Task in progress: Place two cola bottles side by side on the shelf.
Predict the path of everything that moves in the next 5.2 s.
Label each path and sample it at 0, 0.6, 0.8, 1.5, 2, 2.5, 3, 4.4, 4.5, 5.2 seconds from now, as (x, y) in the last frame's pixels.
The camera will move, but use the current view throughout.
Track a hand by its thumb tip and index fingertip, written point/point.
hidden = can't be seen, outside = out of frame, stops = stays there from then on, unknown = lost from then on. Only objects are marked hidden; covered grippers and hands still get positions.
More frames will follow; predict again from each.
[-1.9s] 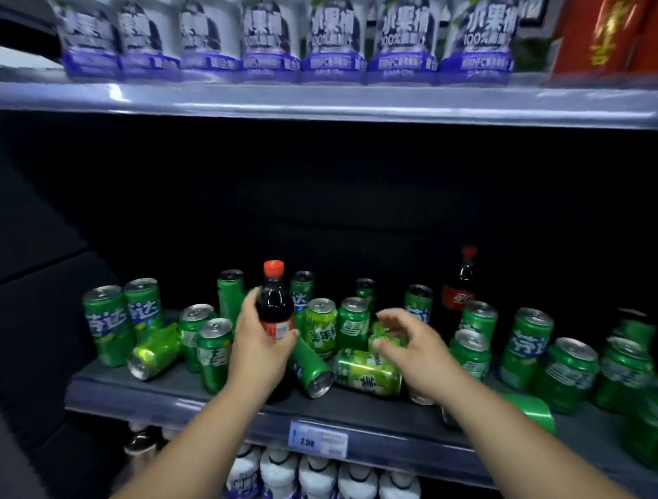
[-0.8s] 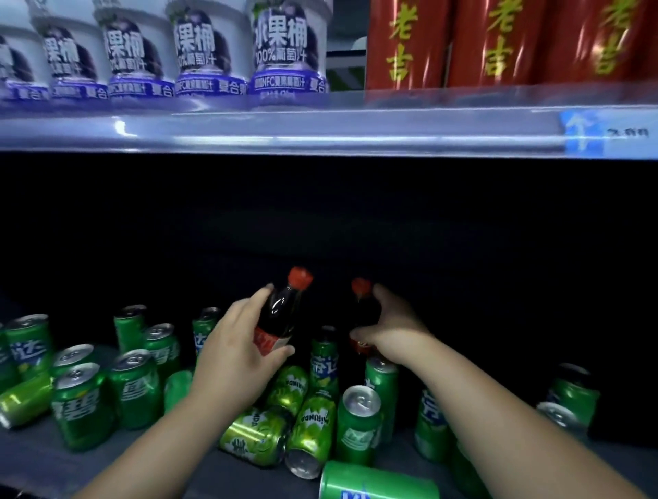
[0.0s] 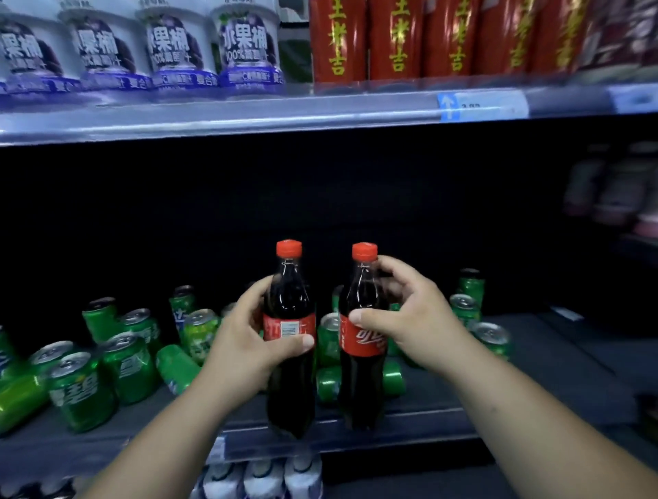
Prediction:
cola bottle with red cap: (290, 340) (535, 342) (580, 321) (586, 324) (551, 322) (542, 326) (554, 326) (551, 330) (552, 331) (562, 331)
cola bottle with red cap: (363, 337) (627, 352) outside (629, 320) (592, 322) (586, 322) (606, 325) (616, 326) (617, 326) (652, 321)
left hand: (314, 347)/(293, 282) (563, 363)/(539, 289) (614, 336)/(581, 271) (613, 332)/(590, 283) (588, 365)/(556, 321) (586, 377)/(554, 336) (595, 377)/(573, 338) (599, 382)/(561, 340) (599, 382)/(562, 341) (536, 405)/(513, 366)
right hand: (349, 319)/(356, 262) (607, 333)/(622, 275) (647, 322)/(655, 264) (624, 311)/(625, 268) (587, 368)/(591, 333) (581, 369)/(583, 338) (596, 374)/(607, 328) (604, 377)/(615, 325) (603, 376)/(617, 326) unknown

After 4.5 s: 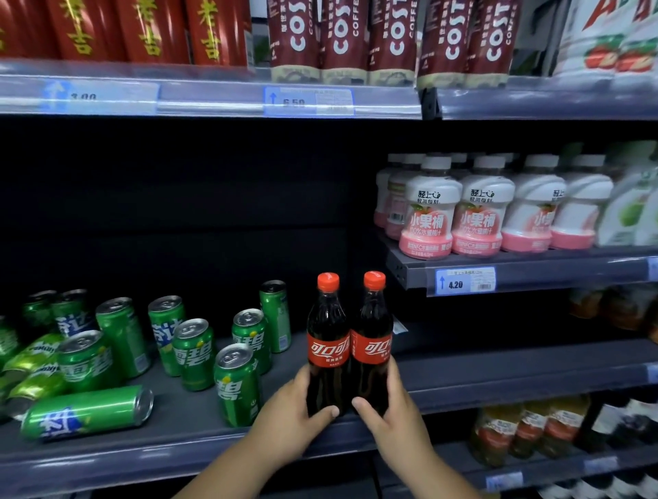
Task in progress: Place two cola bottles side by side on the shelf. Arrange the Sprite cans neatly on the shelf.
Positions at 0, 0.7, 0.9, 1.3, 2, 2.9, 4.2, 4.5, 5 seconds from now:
cola bottle with red cap: (372, 347) (347, 347) hidden hidden hidden hidden hidden hidden hidden
left hand: (340, 409)/(327, 362) (216, 444)/(223, 396) (51, 481)/(69, 429) outside outside outside outside outside outside

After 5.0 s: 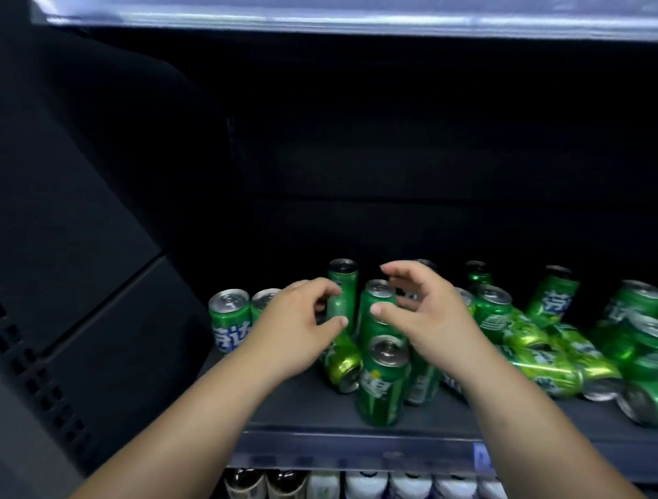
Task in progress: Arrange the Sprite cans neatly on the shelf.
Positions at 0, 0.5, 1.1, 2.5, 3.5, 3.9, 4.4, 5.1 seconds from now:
tall green Fanta can: (342, 288) (350, 278) (355, 291) (234, 377) (225, 370) (220, 373) (217, 375) (210, 377)
tall green Fanta can: (422, 270) (422, 270) (427, 272) (281, 368) (268, 370) (263, 371) stops
left hand: (342, 320)/(342, 295) (371, 285)/(351, 257) (367, 287)/(372, 275) (260, 361)/(250, 331) (218, 353)/(223, 334) (218, 356)/(218, 334) (218, 358)/(219, 338) (223, 364)/(215, 328)
right hand: (363, 309)/(373, 273) (422, 287)/(434, 247) (426, 277)/(431, 251) (270, 366)/(285, 335) (271, 375)/(269, 328) (258, 377)/(266, 330) (258, 379)/(264, 329) (254, 380)/(265, 319)

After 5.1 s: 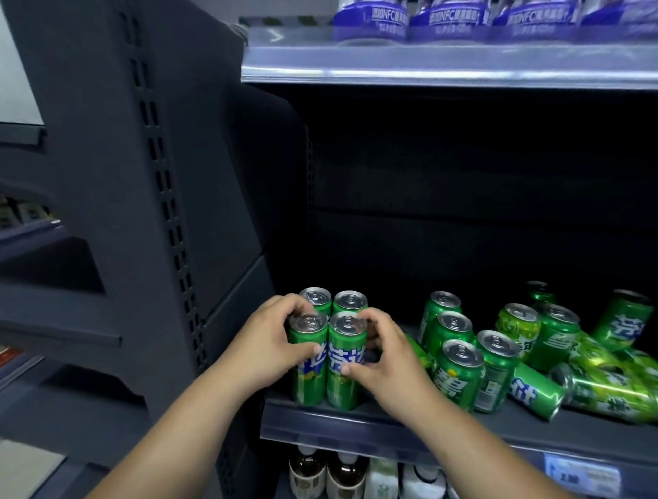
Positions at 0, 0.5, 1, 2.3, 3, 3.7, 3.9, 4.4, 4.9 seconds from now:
left hand: (318, 349)/(313, 317) (341, 351)/(329, 279) (342, 365)/(334, 295) (327, 306)/(326, 282) (331, 308)/(328, 292) (326, 290)/(323, 270) (369, 315)/(369, 295) (429, 391)/(425, 330) (430, 385)/(420, 374)
right hand: (339, 368)/(353, 314) (333, 365)/(359, 284) (332, 376)/(349, 294) (329, 375)/(344, 290) (332, 371)/(350, 295) (337, 371)/(368, 288) (374, 374)/(391, 304) (459, 399)/(493, 345) (440, 395)/(462, 341)

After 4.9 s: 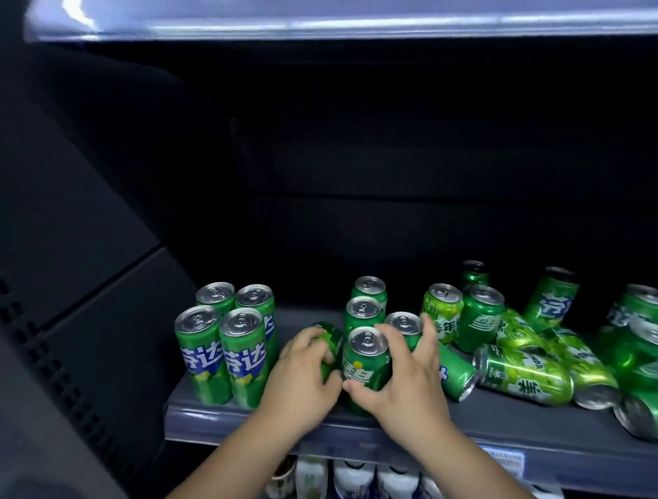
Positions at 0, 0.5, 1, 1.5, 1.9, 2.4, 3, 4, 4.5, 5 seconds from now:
tall green Fanta can: (452, 372) (452, 372) (452, 372) (452, 372) (452, 372) (452, 372) (525, 365) (332, 329) (304, 328) (295, 323)
lime green Mirinda can: (324, 347) (330, 351) (323, 349) (328, 357) (331, 359) (336, 361) (377, 363) (400, 362) stops
short green Sprite can: (366, 367) (366, 367) (366, 367) (366, 367) (366, 367) (375, 372) (420, 376) (452, 362) (468, 355) (468, 355)
short green Sprite can: (403, 340) (403, 340) (403, 340) (403, 340) (403, 340) (403, 340) (430, 341) (451, 322) stops
left hand: (340, 376)/(330, 366) (339, 362)/(319, 326) (337, 369)/(305, 324) (350, 369)/(325, 316) (360, 394)/(318, 311) (374, 402)/(306, 316) (430, 412)/(355, 318) (275, 337)/(267, 305) (252, 355)/(251, 326) (278, 346)/(271, 306)
right hand: (343, 389)/(373, 330) (352, 391)/(381, 331) (351, 389)/(380, 328) (349, 387)/(379, 329) (413, 385)/(442, 328) (440, 395)/(456, 355) (523, 366)/(569, 321) (318, 322)/(321, 281) (298, 322)/(297, 291) (319, 309)/(318, 278)

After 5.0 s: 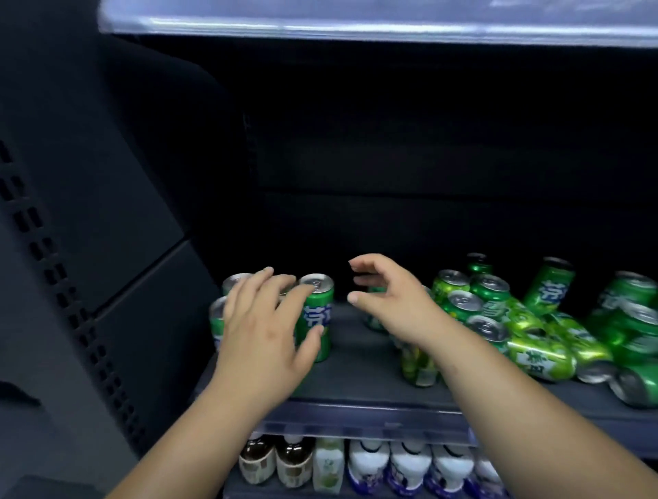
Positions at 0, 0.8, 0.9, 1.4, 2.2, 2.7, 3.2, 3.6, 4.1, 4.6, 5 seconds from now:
tall green Fanta can: (549, 286) (549, 286) (551, 280) (542, 286) (616, 338) (602, 328) (411, 376) (325, 353) (323, 343) (318, 343) (316, 345)
tall green Fanta can: (637, 386) (637, 386) (637, 386) (637, 386) (657, 389) outside (497, 356) (377, 342) (367, 339) (358, 342) (362, 332)
left hand: (314, 329)/(304, 292) (616, 307)/(588, 270) (595, 294)/(551, 259) (574, 292)/(547, 259) outside/(657, 297) outside/(637, 276) (447, 358)/(415, 316) (350, 357)/(333, 297) (336, 338)/(328, 289) (327, 336)/(327, 293) (321, 337)/(323, 296)
right hand: (345, 295)/(346, 265) (645, 335)/(657, 318) (645, 346)/(653, 328) (657, 354)/outside outside/(628, 352) outside (520, 328)/(479, 302) (389, 326)/(374, 291) (372, 339)/(360, 307) (357, 328)/(351, 299) (370, 319)/(351, 295)

